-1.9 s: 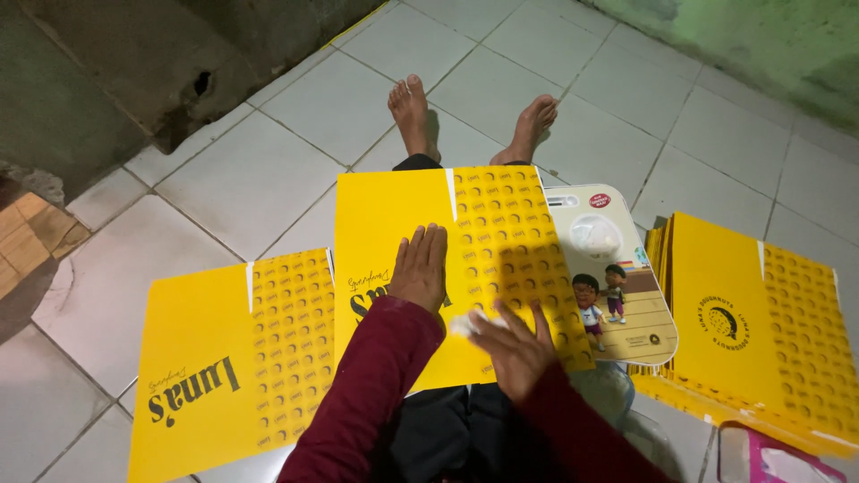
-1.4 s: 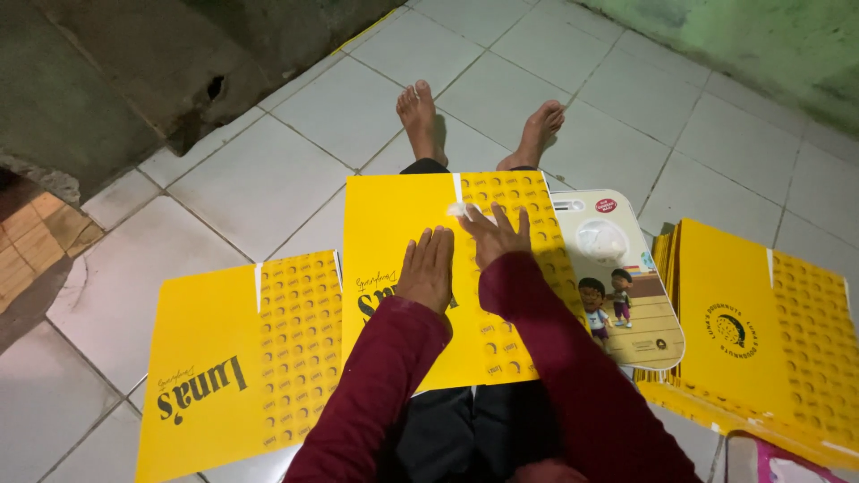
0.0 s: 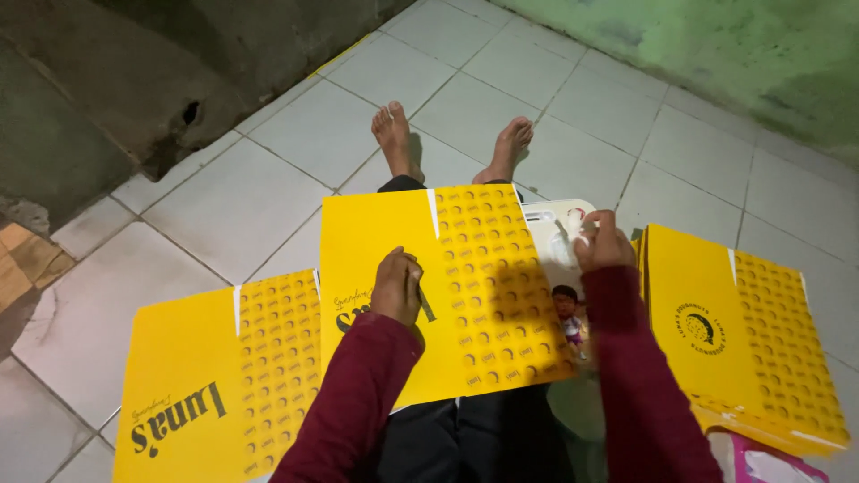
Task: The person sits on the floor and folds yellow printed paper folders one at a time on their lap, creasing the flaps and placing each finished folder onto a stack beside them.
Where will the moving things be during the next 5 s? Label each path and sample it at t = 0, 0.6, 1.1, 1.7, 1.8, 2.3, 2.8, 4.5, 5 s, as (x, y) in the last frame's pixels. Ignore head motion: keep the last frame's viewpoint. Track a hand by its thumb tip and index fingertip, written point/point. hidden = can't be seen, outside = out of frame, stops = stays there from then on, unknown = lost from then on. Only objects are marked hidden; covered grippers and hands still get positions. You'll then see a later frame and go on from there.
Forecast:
yellow Luna's paper folder: (444, 295) (446, 289) (443, 293) (438, 297) (432, 311) (166, 388) (226, 380) (249, 379) (249, 379)
yellow Luna's paper folder: (738, 333) (738, 333) (738, 333) (738, 333) (738, 333) hidden hidden (817, 315) outside
left hand: (417, 269)/(417, 277) (347, 288)/(360, 282) (313, 346)/(289, 321) (319, 386)/(309, 360) (304, 404)/(294, 377) outside (123, 439)/(123, 445) (672, 386)/(665, 367) (751, 387)/(755, 350)
right hand: (575, 240)/(588, 223) (574, 255)/(576, 240) (582, 248)/(591, 228) (578, 376)/(582, 352) (570, 380)/(568, 355) (306, 453)/(314, 388) (304, 388)/(318, 342) (656, 384)/(674, 352) (784, 368)/(781, 347)

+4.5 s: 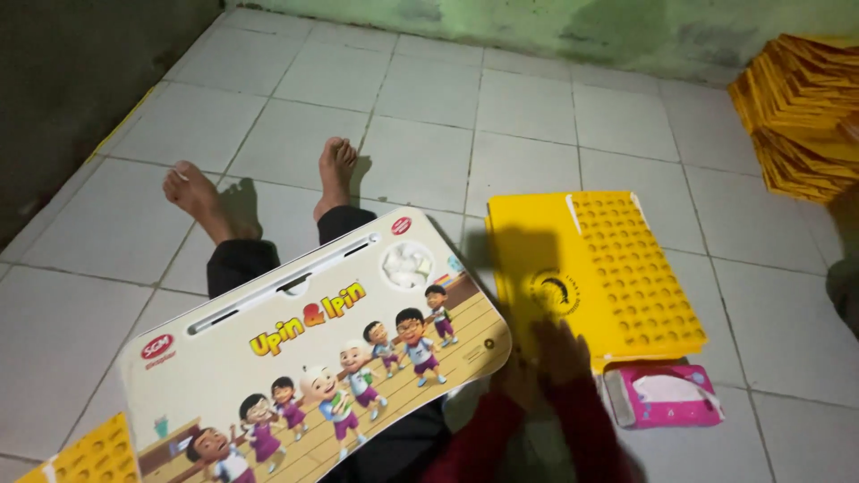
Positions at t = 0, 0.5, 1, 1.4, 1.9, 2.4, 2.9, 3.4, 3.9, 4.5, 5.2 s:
yellow Luna's paper folder: (591, 275) (595, 275) (637, 256) (404, 213) (162, 438) (121, 461) (165, 442) (128, 452) (163, 428) (158, 438) (187, 447)
small glue applicator stick: hidden hidden hidden hidden hidden hidden hidden hidden hidden (540, 429) (451, 401)
left hand: (533, 365)/(526, 346) (570, 358)/(565, 321) (629, 392)/(584, 304) (351, 416)/(330, 378) outside/(236, 479) outside outside outside/(240, 460) stops
right hand: (534, 356)/(538, 322) (597, 322)/(591, 302) (702, 346)/(692, 312) (632, 377)/(647, 320) (357, 438)/(348, 396) (358, 411)/(338, 391) (368, 411)/(345, 387) (375, 482)/(362, 455) (536, 457)/(544, 452) (552, 426)/(553, 418) (465, 405)/(463, 396)

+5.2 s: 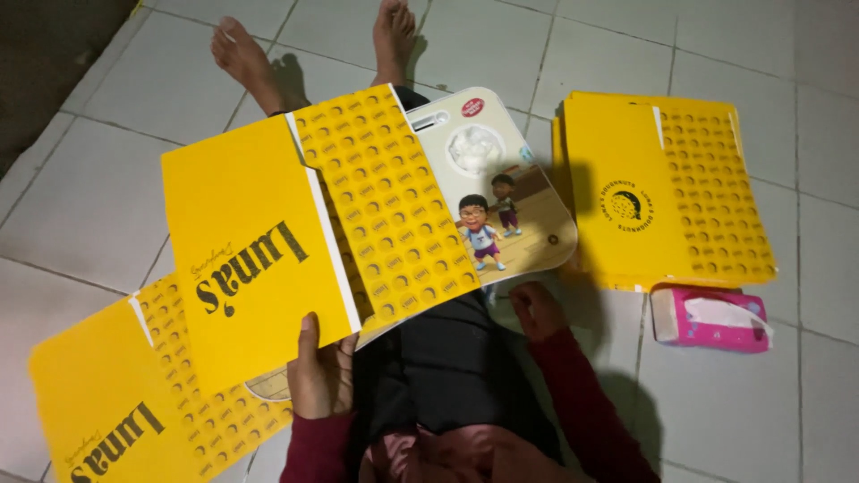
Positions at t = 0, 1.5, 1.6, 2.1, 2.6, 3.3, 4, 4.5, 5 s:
small glue applicator stick: (502, 298) (508, 301) (507, 301) (520, 322) (362, 301) (359, 331) (340, 282) (329, 203) (324, 189)
left hand: (305, 323)/(320, 307) (322, 332)/(324, 312) (324, 330)/(326, 312) (335, 330)/(343, 314) (338, 337)/(342, 319) stops
right hand: (515, 304)/(515, 295) (516, 304)/(516, 299) (513, 306)/(512, 302) (562, 309)/(555, 304) (386, 287)/(378, 284) (372, 313)/(370, 316) (353, 267)/(351, 268) (339, 185)/(339, 193) (332, 172)/(335, 183)

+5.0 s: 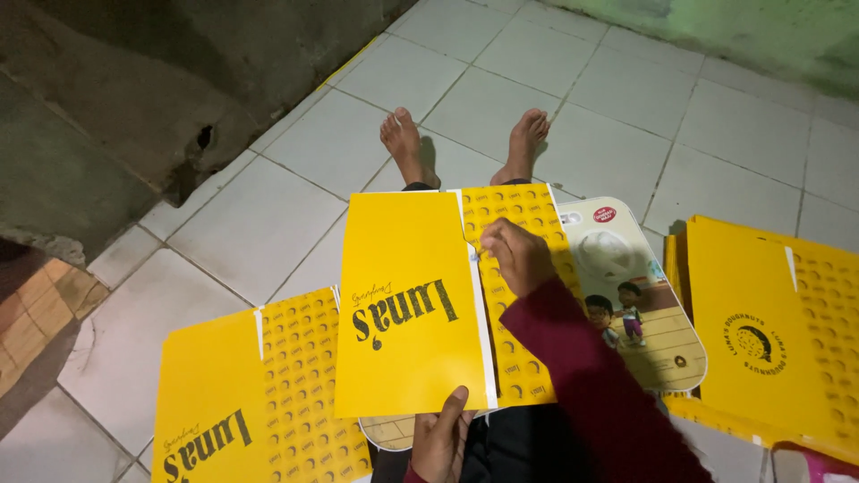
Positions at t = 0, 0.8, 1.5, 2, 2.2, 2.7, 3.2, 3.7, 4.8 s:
small glue applicator stick: (479, 252) (474, 240) (485, 336) (481, 299) (485, 353) (520, 394) (499, 404) (501, 409) (502, 400)
left hand: (458, 395)/(455, 377) (458, 394)/(457, 378) (453, 392)/(454, 375) (455, 395)/(453, 377) (453, 395)/(456, 375) (458, 398)/(461, 377) (458, 386)/(461, 389) (458, 386)/(456, 404) (456, 386)/(458, 405)
right hand: (491, 239)/(489, 249) (479, 225)/(479, 234) (496, 328)/(496, 328) (496, 295)/(492, 296) (499, 349)/(498, 354) (554, 409)/(549, 401) (520, 428)/(515, 420) (517, 433)/(512, 422) (522, 413)/(525, 406)

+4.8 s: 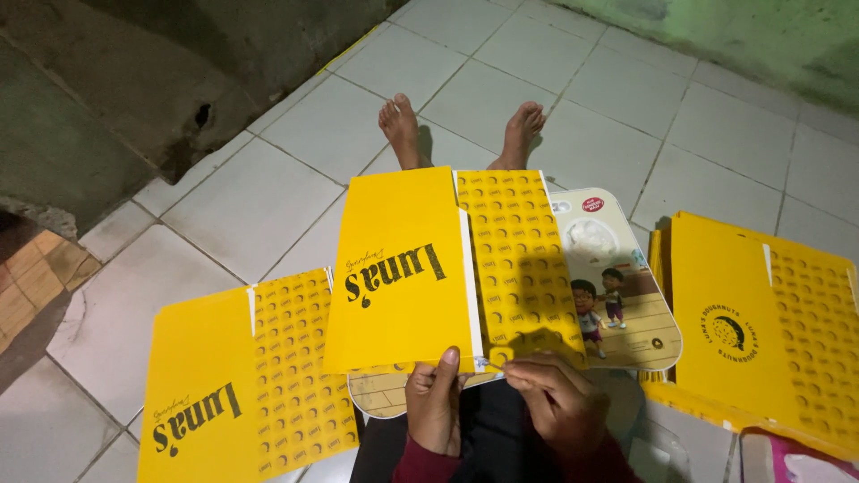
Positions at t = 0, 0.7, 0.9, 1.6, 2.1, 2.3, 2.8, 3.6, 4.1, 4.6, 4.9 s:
small glue applicator stick: (493, 365) (654, 420) (607, 397) (596, 393) (626, 404) (571, 410) (489, 373) (486, 376) (492, 357) (476, 335) (470, 311)
right hand: (510, 378)/(514, 371) (677, 425)/(676, 414) (616, 405)/(616, 397) (609, 400)/(608, 393) (649, 409)/(643, 409) (619, 423)/(611, 415) (508, 388)/(507, 380) (502, 390)/(501, 382) (511, 367)/(509, 362) (493, 324)/(490, 324) (482, 303)/(482, 298)

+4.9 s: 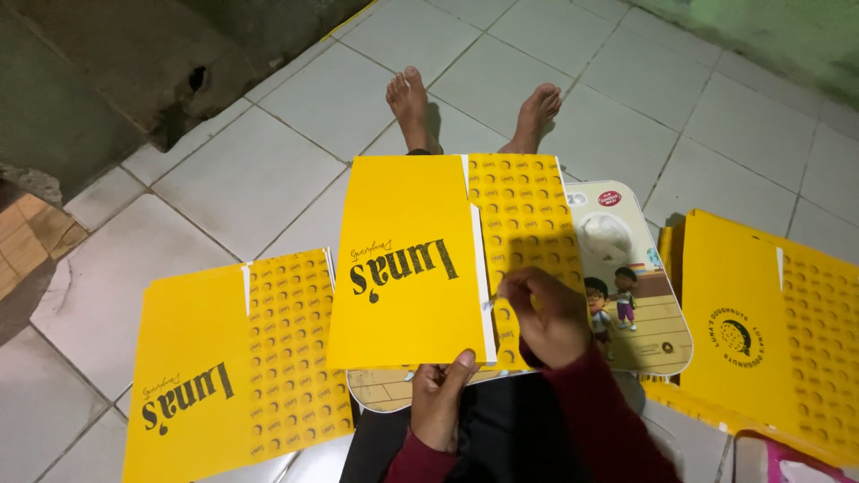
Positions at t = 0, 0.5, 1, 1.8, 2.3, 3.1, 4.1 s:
small glue applicator stick: (493, 301) (597, 391) (665, 449) hidden hidden hidden hidden
right hand: (506, 293)/(506, 287) (739, 433)/(723, 436) (686, 469)/(681, 458) (541, 403)/(534, 384) (551, 368)/(550, 348) (530, 373)/(545, 332) (526, 368)/(539, 330)

